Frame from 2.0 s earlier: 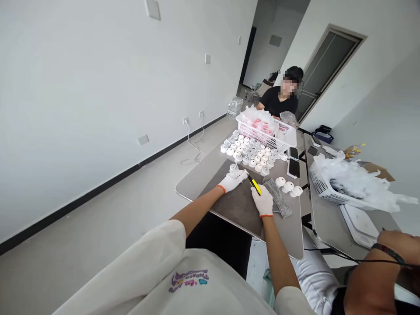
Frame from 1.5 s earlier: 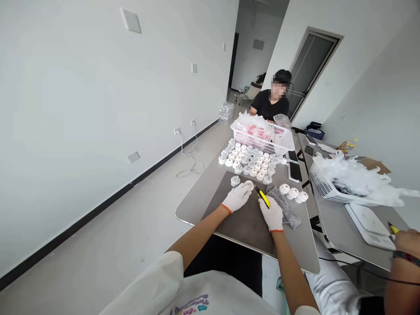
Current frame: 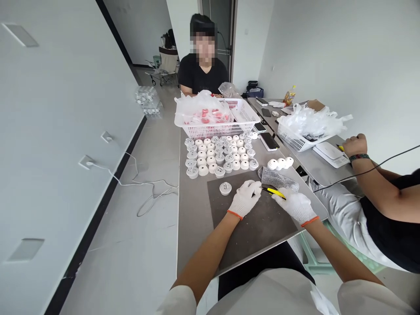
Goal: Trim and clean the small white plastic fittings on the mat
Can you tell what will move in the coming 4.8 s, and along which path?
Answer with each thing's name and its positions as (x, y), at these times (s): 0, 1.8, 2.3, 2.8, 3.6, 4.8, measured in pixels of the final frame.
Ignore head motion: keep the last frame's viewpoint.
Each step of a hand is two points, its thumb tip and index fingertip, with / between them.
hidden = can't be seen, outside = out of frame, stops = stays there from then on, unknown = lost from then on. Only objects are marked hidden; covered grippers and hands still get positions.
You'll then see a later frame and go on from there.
yellow and black utility knife: (274, 192) hidden hidden (278, 181) (271, 196) (267, 193)
round white plastic fitting: (256, 187) (256, 190) (257, 189) (253, 188) (258, 189) (247, 183)
left hand: (258, 193)/(261, 186) (257, 193)/(260, 185) (261, 198)/(259, 184) (260, 194)/(254, 183) (252, 185)/(255, 185) (252, 185)/(250, 177)

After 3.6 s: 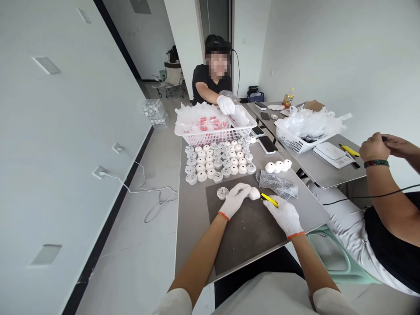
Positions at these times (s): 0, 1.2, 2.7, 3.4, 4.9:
yellow and black utility knife: (268, 199) (264, 197) (274, 186) stops
round white plastic fitting: (254, 193) (243, 187) (251, 177) (249, 178) (250, 181)
left hand: (248, 189)/(251, 189) (248, 189)/(246, 181) (254, 176)/(253, 173) (250, 174)/(253, 171) (248, 179)/(252, 174)
right hand: (266, 201)/(268, 197) (261, 202)/(262, 192) (278, 189)/(280, 185) (274, 190)/(280, 186) (273, 190)/(280, 186)

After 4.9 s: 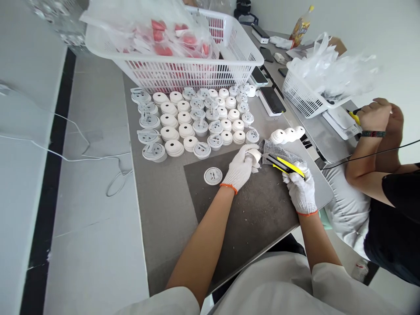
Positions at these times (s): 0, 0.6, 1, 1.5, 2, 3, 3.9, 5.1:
yellow and black utility knife: (285, 165) (281, 164) (279, 166) (281, 161) (282, 159) (278, 160) (279, 161) (274, 160)
round white plastic fitting: (254, 157) (253, 156) (256, 155) (252, 154) (250, 151) stops
left hand: (252, 155)/(257, 147) (252, 158)/(259, 145) (260, 150)/(258, 147) (261, 159)/(257, 145) (259, 156)/(252, 142) (257, 156)/(253, 138) (258, 153)/(255, 139) (260, 153)/(252, 140)
right hand: (289, 174)/(295, 167) (286, 173)/(288, 164) (279, 176)/(280, 165) (283, 169)/(282, 158) (282, 167)/(283, 157) (277, 167)/(280, 157) (277, 167)/(280, 157) (276, 166)/(272, 157)

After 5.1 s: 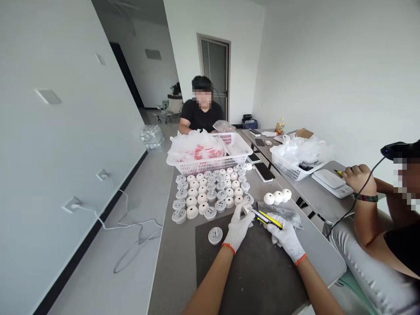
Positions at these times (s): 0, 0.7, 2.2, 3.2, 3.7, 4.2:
yellow and black utility knife: (267, 219) (255, 228) (253, 240) (257, 246) stops
round white plastic fitting: (247, 210) (231, 246) (237, 269) stops
left hand: (251, 213)/(247, 203) (240, 254)/(228, 237) (248, 269)/(235, 264) (249, 268)/(238, 269) (249, 266)/(234, 270) (248, 266)/(234, 251)
right hand: (267, 225)/(267, 216) (259, 236)/(251, 229) (257, 247)/(249, 237) (260, 251)/(252, 242) stops

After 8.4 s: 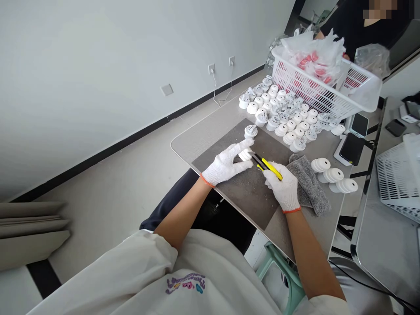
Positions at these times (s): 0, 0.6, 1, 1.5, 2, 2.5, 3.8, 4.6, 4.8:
left hand: (251, 165)/(253, 140) (249, 165)/(253, 141) (251, 167)/(253, 142) (250, 165)/(254, 142) (249, 165)/(254, 142) (250, 165)/(254, 146) (249, 165)/(254, 147) (249, 164)/(253, 150) (250, 163)/(251, 150)

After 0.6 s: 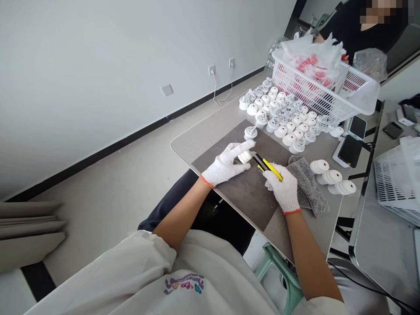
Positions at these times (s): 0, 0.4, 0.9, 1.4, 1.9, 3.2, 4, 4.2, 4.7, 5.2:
left hand: (249, 166)/(253, 142) (251, 168)/(253, 143) (249, 166)/(254, 143) (249, 166)/(253, 143) (250, 166)/(254, 147) (249, 166)/(254, 148) (248, 165)/(253, 151) (249, 164)/(251, 151) (244, 162)/(247, 148) (239, 160)/(245, 147)

